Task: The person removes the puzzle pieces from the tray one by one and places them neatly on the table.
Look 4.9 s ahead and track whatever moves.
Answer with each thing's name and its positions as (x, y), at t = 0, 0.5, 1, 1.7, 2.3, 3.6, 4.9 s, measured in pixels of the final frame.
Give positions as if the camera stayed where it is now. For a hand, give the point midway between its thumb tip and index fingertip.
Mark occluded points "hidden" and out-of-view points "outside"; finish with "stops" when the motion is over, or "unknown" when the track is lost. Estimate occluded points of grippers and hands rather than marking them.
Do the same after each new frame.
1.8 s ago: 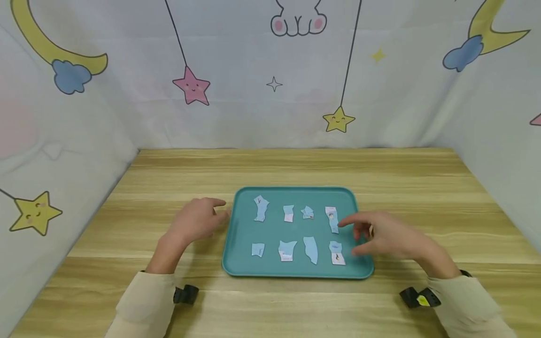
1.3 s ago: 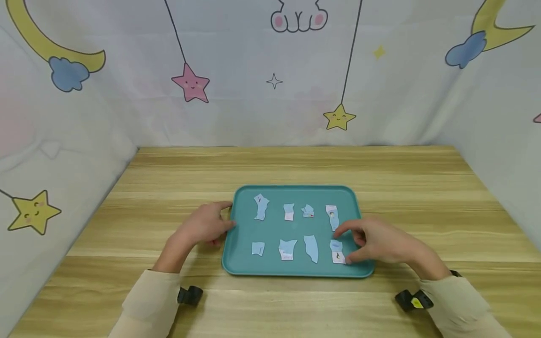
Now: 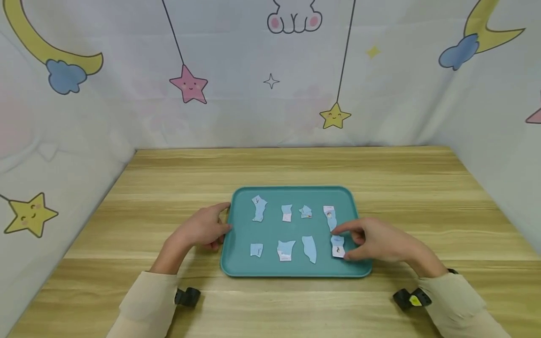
blue and white paper puzzle piece with dark mark: (338, 247) (347, 235) (358, 225) (364, 204) (365, 199) (361, 201) (361, 201)
right hand: (332, 244) (341, 233) (353, 224) (358, 204) (358, 199) (354, 201) (322, 221)

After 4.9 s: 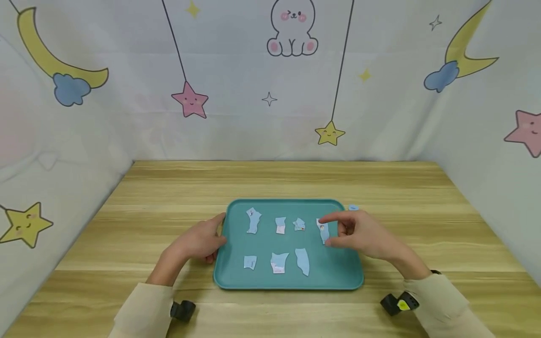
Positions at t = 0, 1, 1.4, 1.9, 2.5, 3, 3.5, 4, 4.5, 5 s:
long tapered blue paper puzzle piece: (303, 261) (303, 261) (303, 261) (303, 261) (303, 261) (306, 258) (315, 249) (322, 240) (337, 232) (345, 227)
right hand: (318, 232) (303, 253) (302, 256) (297, 260) (297, 259) (300, 257) (309, 249) (316, 240) (331, 233) (338, 229)

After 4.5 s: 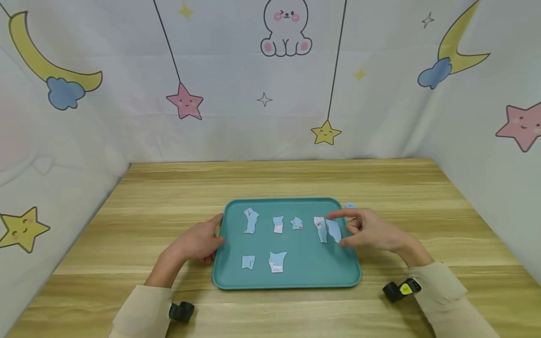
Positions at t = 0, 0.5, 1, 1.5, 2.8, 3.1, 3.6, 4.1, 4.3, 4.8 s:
long tapered blue paper puzzle piece: (334, 230) (342, 225) (354, 221) (367, 214) (373, 211) stops
right hand: (328, 231) (336, 227) (347, 221) (358, 214) (365, 210) (365, 209) (365, 209) (363, 205) (361, 203) (344, 203)

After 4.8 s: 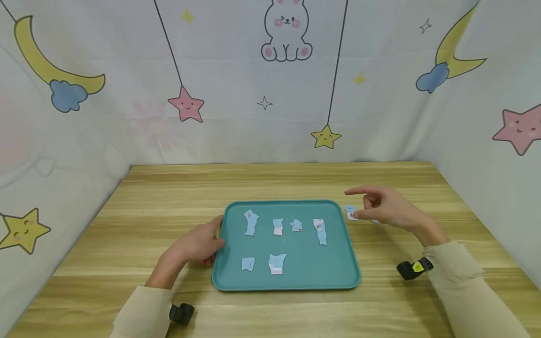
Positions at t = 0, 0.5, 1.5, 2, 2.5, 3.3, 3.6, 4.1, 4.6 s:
wide blue paper puzzle piece with pink edge: (276, 264) (276, 264) (276, 264) (276, 264) (276, 264) (276, 264) (276, 264) (279, 263) (286, 257)
right hand: (344, 205) (324, 217) (292, 243) (282, 254) (275, 259) (271, 263) (271, 263) (272, 262) (279, 255)

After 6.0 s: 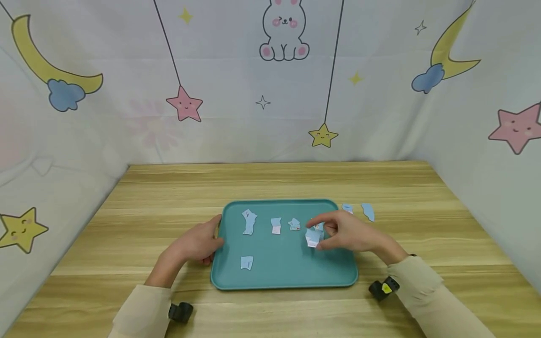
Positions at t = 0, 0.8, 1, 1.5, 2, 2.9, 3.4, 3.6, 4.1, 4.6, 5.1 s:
wide blue paper puzzle piece with pink edge: (313, 238) (336, 230) (341, 229) (356, 224) (369, 220) (389, 213) stops
right hand: (306, 236) (329, 230) (335, 228) (349, 224) (362, 219) (380, 210) (382, 210) (382, 210) (382, 211) (381, 206) (368, 200)

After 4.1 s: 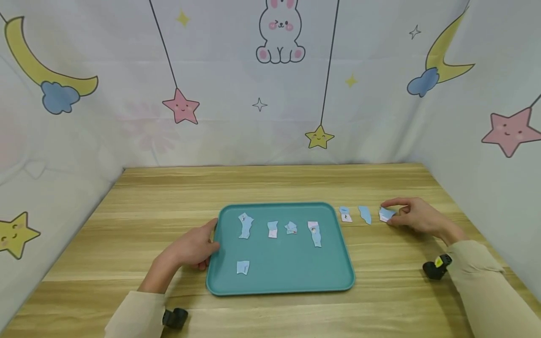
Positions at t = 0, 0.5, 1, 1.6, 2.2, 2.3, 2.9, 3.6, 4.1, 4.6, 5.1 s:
right hand: (378, 212) (377, 207) (364, 202) (350, 204) (331, 214) (329, 215) (316, 223) (306, 229) (296, 233) (283, 239) (271, 245)

